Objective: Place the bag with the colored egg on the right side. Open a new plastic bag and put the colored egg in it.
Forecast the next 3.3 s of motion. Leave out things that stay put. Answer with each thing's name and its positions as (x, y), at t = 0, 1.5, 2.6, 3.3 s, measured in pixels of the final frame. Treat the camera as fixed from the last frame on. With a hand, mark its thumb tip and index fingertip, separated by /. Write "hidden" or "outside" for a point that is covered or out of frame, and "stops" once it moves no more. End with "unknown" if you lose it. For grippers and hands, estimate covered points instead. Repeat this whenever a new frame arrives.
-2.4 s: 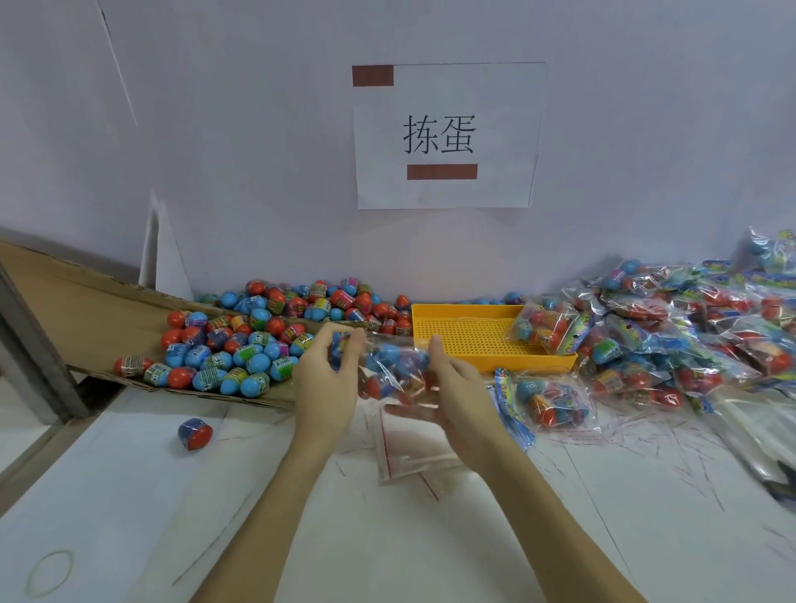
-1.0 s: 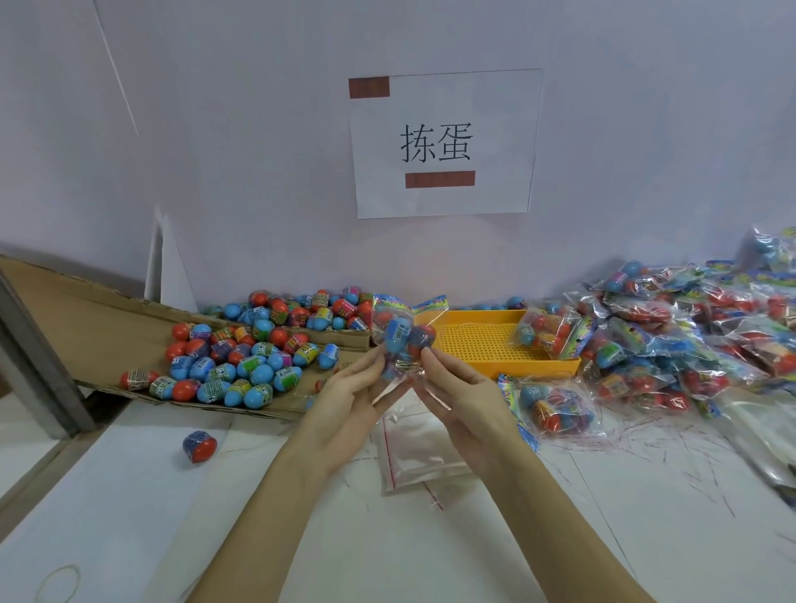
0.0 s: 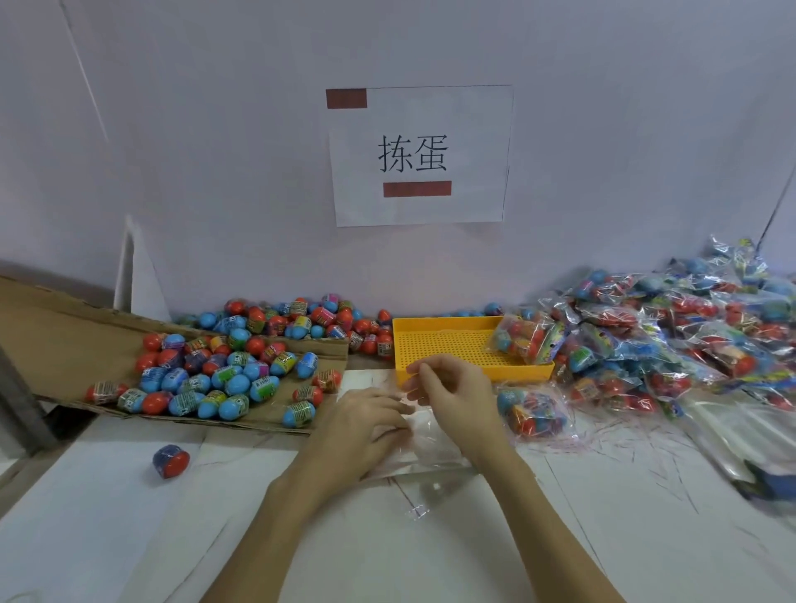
clear plastic bag with printed header: (404, 441) (365, 428) (360, 442) (356, 375)
left hand: (405, 425)/(413, 420) (380, 374)/(379, 363) (379, 378)/(376, 391) (355, 359)/(348, 335)
right hand: (426, 367)/(412, 371) (401, 368)/(397, 362) (375, 381)/(369, 384) (412, 361)/(402, 338)

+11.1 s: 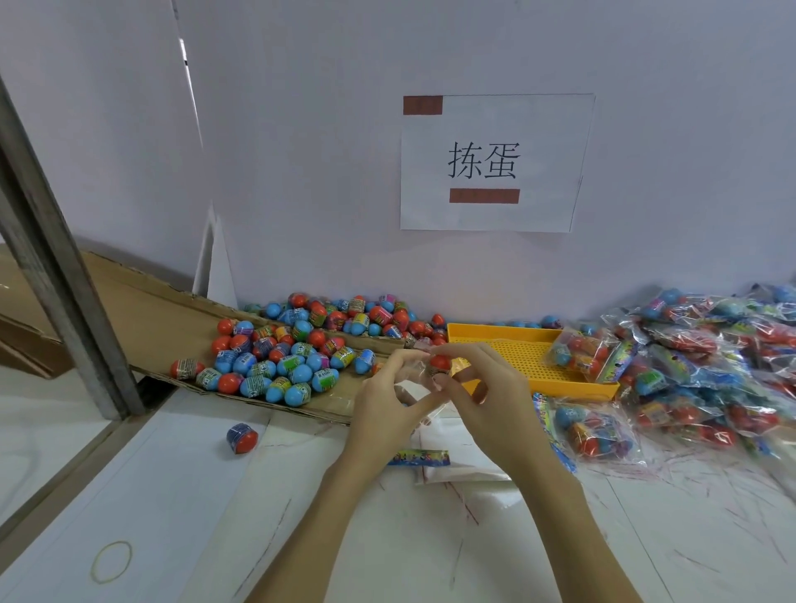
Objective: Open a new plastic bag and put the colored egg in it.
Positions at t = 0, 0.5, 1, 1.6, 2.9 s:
clear plastic bag with printed header: (419, 416) (420, 417) (432, 421) (435, 422) (412, 377)
red toy egg: (440, 363) (434, 393) (435, 396) (432, 401) hidden
right hand: (440, 377)/(432, 351) (452, 389)/(421, 381) (451, 394)/(445, 385) (437, 396)/(439, 374) (443, 375)/(444, 373)

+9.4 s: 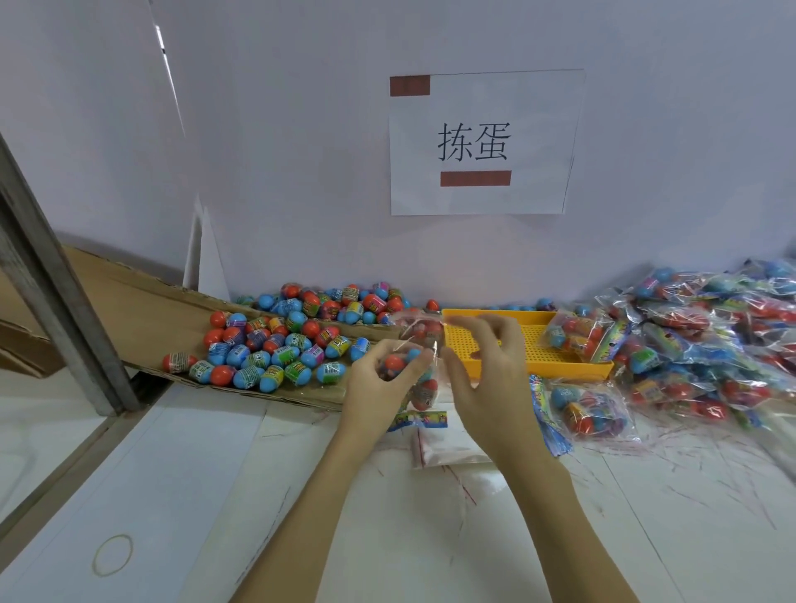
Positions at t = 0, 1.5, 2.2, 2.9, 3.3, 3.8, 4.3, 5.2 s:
clear plastic bag with printed header: (414, 373) (423, 416) (425, 419) (423, 421) (422, 420) (373, 403) (391, 406) (422, 397)
red toy egg: (423, 395) (443, 438) (440, 437) (438, 434) (436, 436) (387, 418) (405, 424) (436, 415)
blue toy egg with yellow-green label: hidden (421, 429) (415, 434) (411, 436) (409, 437) (360, 415) (375, 419) (411, 417)
red toy egg with purple label: (393, 366) (420, 394) (420, 407) (414, 406) (412, 408) (364, 380) (383, 388) (407, 388)
blue toy egg with green label: hidden hidden hidden (431, 398) (432, 402) (388, 385) (407, 392) (429, 383)
left hand: (433, 354)/(422, 350) (418, 351)/(432, 348) (424, 361)/(444, 361) (415, 362)/(434, 361) (409, 359)/(428, 363) (355, 340)/(379, 346) (374, 344)/(395, 352) (388, 358)/(409, 352)
right hand: (446, 347)/(449, 322) (434, 357)/(428, 344) (436, 353)/(433, 353) (429, 358)/(424, 352) (462, 345)/(460, 346) (474, 368)/(474, 362) (464, 370)/(449, 349) (451, 354)/(474, 320)

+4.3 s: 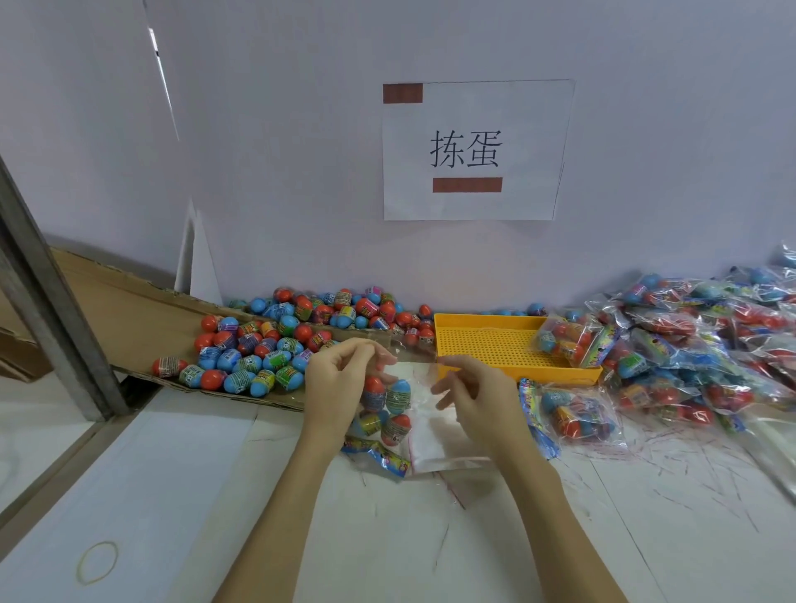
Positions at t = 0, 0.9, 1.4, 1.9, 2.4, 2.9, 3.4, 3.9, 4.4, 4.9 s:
clear plastic bag with printed header: (382, 410) (412, 402) (414, 406) (415, 410) (414, 415) (415, 416) (413, 413) (407, 416) (405, 393) (407, 394)
red toy egg: (396, 429) (426, 419) (429, 420) (430, 422) (429, 430) (430, 430) (428, 427) (420, 427) (420, 382) (420, 382)
blue toy egg with yellow-green label: (366, 424) (401, 422) (403, 422) (404, 424) (402, 430) (402, 431) (400, 428) (393, 432) (413, 410) (417, 412)
red toy egg with purple label: (373, 393) (397, 393) (401, 392) (400, 396) (398, 401) (401, 401) (400, 397) (386, 406) (385, 402) (388, 408)
blue toy egg with green label: (398, 397) (420, 388) (424, 390) (424, 392) (422, 398) (425, 399) (424, 394) (409, 398) (390, 377) (390, 381)
left hand: (365, 348)/(386, 356) (379, 363)/(400, 356) (388, 367)/(386, 355) (381, 372)/(383, 362) (378, 375)/(381, 363) (373, 381)/(385, 373) (384, 378)/(384, 362) (406, 362)/(410, 360) (382, 349)/(391, 345) (387, 344)/(396, 354)
right hand: (454, 374)/(440, 354) (441, 359)/(464, 325) (449, 365)/(447, 359) (453, 365)/(448, 354) (454, 377)/(445, 369) (457, 380)/(448, 376) (447, 380)/(445, 370) (431, 375)/(427, 363) (424, 363)/(418, 368) (428, 358)/(425, 363)

